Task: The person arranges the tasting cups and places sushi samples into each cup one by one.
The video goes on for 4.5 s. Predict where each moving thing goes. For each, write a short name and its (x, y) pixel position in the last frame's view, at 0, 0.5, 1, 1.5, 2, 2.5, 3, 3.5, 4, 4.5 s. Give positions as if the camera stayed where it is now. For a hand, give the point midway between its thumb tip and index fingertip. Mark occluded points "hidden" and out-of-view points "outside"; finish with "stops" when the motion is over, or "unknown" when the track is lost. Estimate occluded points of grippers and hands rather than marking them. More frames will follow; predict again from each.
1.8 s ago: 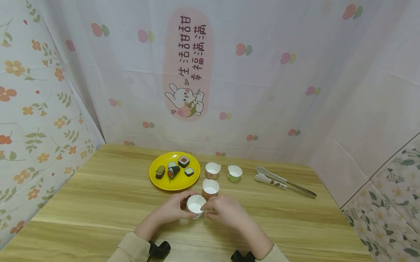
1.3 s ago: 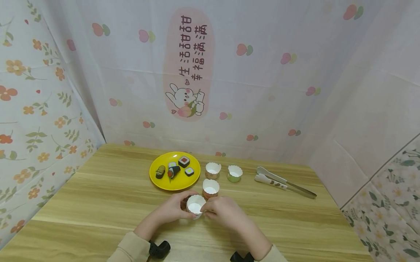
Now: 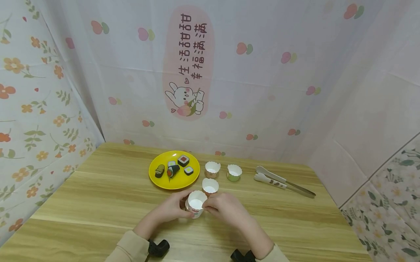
white paper cup with pink pattern: (198, 202) (201, 197) (209, 191) (218, 186) (227, 183) (232, 184) (235, 187) stops
right hand: (206, 211) (210, 206) (217, 199) (226, 193) (234, 190) (240, 190) (242, 192) (243, 194) stops

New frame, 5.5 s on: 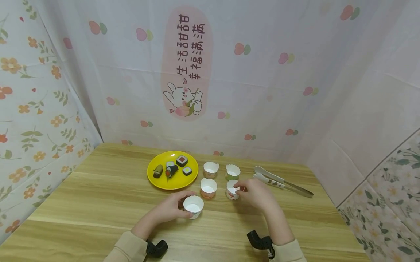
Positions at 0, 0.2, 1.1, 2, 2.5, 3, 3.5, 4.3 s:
left hand: (197, 205) (197, 205) (197, 205) (197, 205) (197, 205) (198, 206) (198, 205) (186, 192)
right hand: (237, 192) (234, 192) (220, 198) (206, 210) (204, 214) (204, 214) (205, 213) (207, 212)

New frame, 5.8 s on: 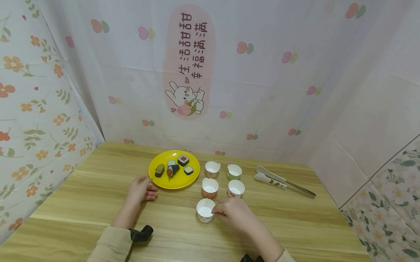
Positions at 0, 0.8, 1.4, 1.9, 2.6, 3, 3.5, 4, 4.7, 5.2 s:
left hand: (149, 179) (157, 181) stops
right hand: (215, 216) (218, 213) (226, 203) (243, 189) (274, 174) (284, 175) (292, 179) (293, 185) (294, 188) (292, 191)

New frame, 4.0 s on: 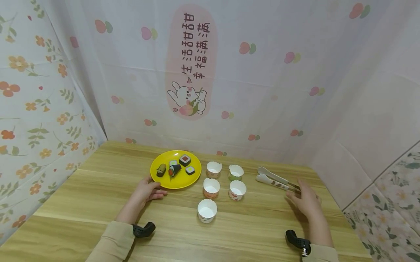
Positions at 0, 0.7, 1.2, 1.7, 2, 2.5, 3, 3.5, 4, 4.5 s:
metal tongs with white tips: (285, 183) (285, 184) (282, 185) (281, 186) (280, 185) (278, 178) (271, 172) (262, 169) (252, 168) (241, 171)
right hand: (295, 187) (296, 190) (294, 193) (292, 194) (293, 193) (290, 187) (283, 180) (274, 177) (265, 176) (255, 179)

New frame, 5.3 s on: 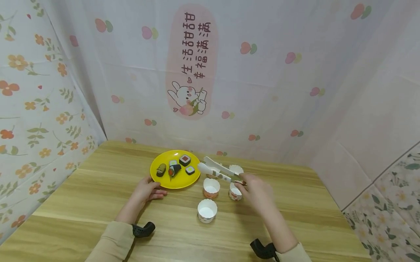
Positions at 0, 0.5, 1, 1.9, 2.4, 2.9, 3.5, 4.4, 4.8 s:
metal tongs with white tips: (227, 173) (219, 173) (215, 172) (211, 173) (211, 173) (211, 172) (211, 171) (224, 171) (230, 172)
small sushi roll with pale green center: (190, 170) (190, 170) (190, 170) (190, 170) (192, 168) (192, 167) (191, 165) (204, 161) (211, 161)
right hand: (239, 182) (231, 181) (226, 180) (218, 182) (220, 182) (220, 182) (220, 181) (234, 182) (240, 181)

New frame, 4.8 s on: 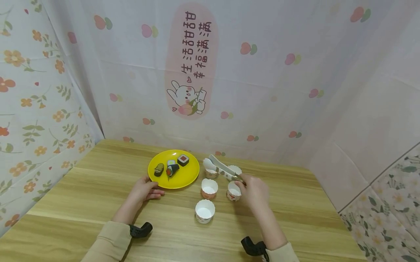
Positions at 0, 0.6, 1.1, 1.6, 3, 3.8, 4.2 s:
metal tongs with white tips: (229, 172) (230, 174) (230, 175) (229, 174) (218, 173) (212, 169) (209, 168)
right hand: (238, 182) (240, 182) (240, 184) (239, 184) (228, 181) (221, 176) (219, 175)

